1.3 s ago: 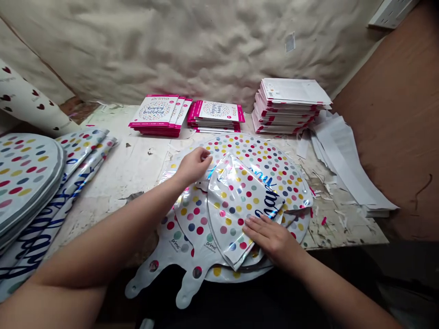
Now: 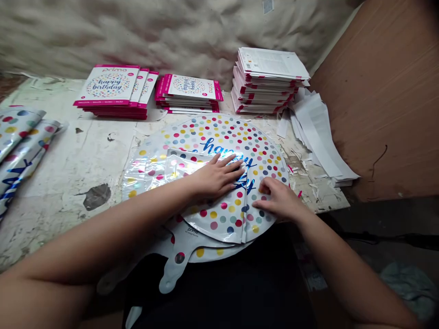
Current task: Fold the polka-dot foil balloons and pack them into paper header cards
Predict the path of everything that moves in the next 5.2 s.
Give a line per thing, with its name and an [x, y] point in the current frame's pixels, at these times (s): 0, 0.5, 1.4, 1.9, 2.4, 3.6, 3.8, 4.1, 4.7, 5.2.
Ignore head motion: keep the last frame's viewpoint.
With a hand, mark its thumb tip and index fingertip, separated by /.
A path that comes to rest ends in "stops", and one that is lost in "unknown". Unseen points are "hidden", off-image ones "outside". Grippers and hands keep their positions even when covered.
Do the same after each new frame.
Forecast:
polka-dot foil birthday balloon: [216, 201] [217, 199] [212, 182] [213, 185] [215, 204] [213, 183] [210, 186] [210, 181] [203, 164] [181, 175]
left hand: [236, 188]/[245, 173] [244, 191]/[247, 161] [220, 221]/[223, 196] [218, 222]/[220, 195] [202, 211]/[216, 195] [209, 201]/[204, 179] [210, 203]/[205, 173] [205, 208]/[201, 169] [201, 170]/[199, 161] [173, 176]/[179, 173]
right hand: [255, 202]/[260, 190] [251, 209]/[240, 211] [244, 169]/[247, 167] [244, 195]/[230, 184] [242, 206]/[256, 171] [226, 174]/[231, 173] [216, 178]/[218, 159] [214, 188]/[220, 162] [245, 110]/[247, 79] [267, 67]/[266, 68]

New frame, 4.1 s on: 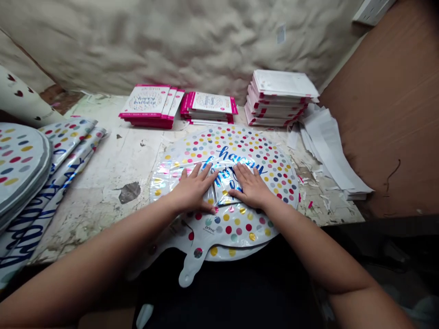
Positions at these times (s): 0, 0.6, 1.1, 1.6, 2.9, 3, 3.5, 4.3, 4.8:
polka-dot foil birthday balloon: [225, 186] [221, 169] [204, 177] [247, 221] [268, 167] [270, 152] [237, 148] hidden hidden
pink and white paper card sleeve: [285, 83] [285, 83] [283, 82] [242, 176] [232, 189] [244, 184] [239, 147] [227, 214] [232, 223]
left hand: [220, 209]/[217, 173] [220, 174]/[217, 166] [198, 177]/[201, 175] [235, 213]/[243, 212] [267, 180]/[264, 175] [264, 169]/[262, 164] [220, 168]/[220, 134] [215, 203]/[211, 217] [220, 210]/[215, 230]
right hand: [228, 192]/[234, 168] [259, 123]/[262, 98] [280, 88]/[278, 88] [265, 203]/[247, 208] [277, 172]/[278, 160] [273, 172]/[273, 157] [244, 165]/[250, 143] [221, 195]/[217, 197] [222, 199]/[219, 204]

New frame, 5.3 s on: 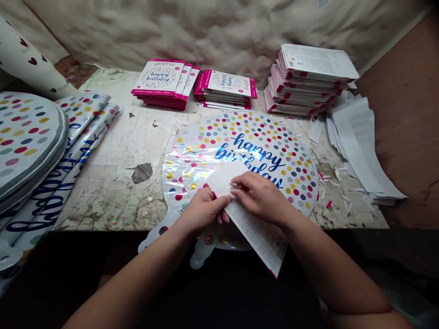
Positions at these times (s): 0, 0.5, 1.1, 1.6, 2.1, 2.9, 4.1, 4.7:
pink and white paper card sleeve: [248, 217] [248, 175] [240, 171] [247, 178] [241, 171] [245, 163] [262, 162] [248, 80]
left hand: [234, 199]/[231, 213] [254, 230]/[261, 237] [238, 195]/[236, 187] [232, 221]/[239, 189] [236, 212]/[242, 199] [237, 199]/[240, 203] [239, 187]/[238, 176] [225, 97]/[235, 90]
right hand: [235, 189]/[231, 190] [352, 160]/[349, 159] [244, 174]/[242, 171] [290, 194]/[304, 201] [257, 212]/[249, 192] [256, 193]/[244, 181] [329, 172]/[350, 151] [319, 165]/[319, 154]

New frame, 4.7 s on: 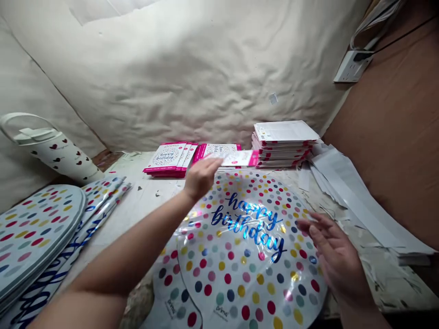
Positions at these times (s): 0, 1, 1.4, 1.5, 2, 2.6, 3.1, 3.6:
polka-dot foil birthday balloon: [247, 236] [247, 236] [248, 236] [246, 237] [242, 236] [240, 228] [242, 234] [243, 206]
pink and white paper card sleeve: [232, 158] [218, 151] stops
left hand: [215, 173]/[223, 166] outside/[251, 315] outside/[244, 313] outside/[245, 315] [224, 316]/[223, 323] [182, 276]/[197, 257] [188, 269]/[209, 268] [196, 209]/[193, 214]
right hand: [308, 231]/[307, 216] outside/[271, 316] outside/[250, 320] outside/[247, 323] outside/[236, 311] [252, 273]/[251, 279] [315, 283]/[298, 250] [295, 208]/[299, 215]

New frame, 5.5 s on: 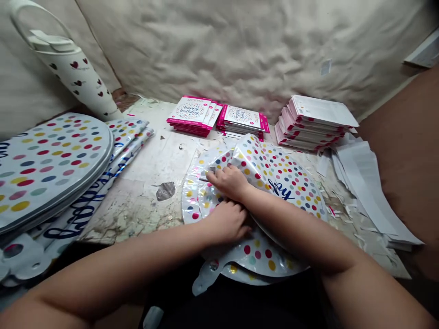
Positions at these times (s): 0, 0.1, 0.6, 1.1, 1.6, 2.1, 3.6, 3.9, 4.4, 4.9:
polka-dot foil birthday balloon: [250, 169] [247, 166] [242, 161] [247, 163] [240, 163] [232, 163] [279, 189] [266, 234] [266, 233] [263, 224]
right hand: [217, 176]/[215, 178] [219, 173]/[218, 174] [269, 184]/[256, 167] [244, 204]/[241, 186] [348, 183]/[358, 168] [225, 190]/[225, 175] [309, 209]/[303, 194] [292, 251]/[274, 242] [292, 249]/[274, 238] [292, 247]/[274, 237]

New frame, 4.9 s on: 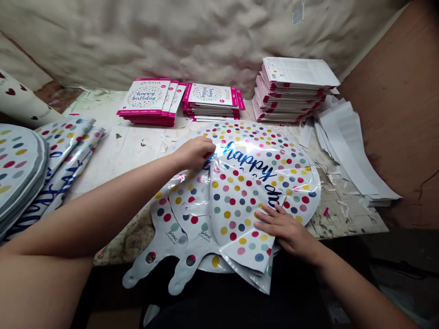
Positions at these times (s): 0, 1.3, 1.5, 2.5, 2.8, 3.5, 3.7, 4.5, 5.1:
polka-dot foil birthday balloon: [240, 215] [236, 210] [232, 192] [228, 191] [233, 191] [232, 217] [233, 193] [227, 190] [216, 170]
left hand: [208, 159]/[211, 162] [253, 202]/[263, 187] [231, 192]/[239, 175] [239, 227]/[243, 201] [241, 231]/[240, 200] [213, 225]/[223, 221] [216, 202]/[214, 211] [225, 210]/[222, 178] [208, 175]/[209, 164]
right hand: [273, 231]/[254, 225] [269, 229]/[257, 230] [264, 192]/[269, 205] [256, 202]/[259, 180] [262, 211]/[248, 204] [249, 227]/[239, 225] [247, 199]/[245, 204] [230, 193]/[235, 171] [272, 111]/[282, 85]

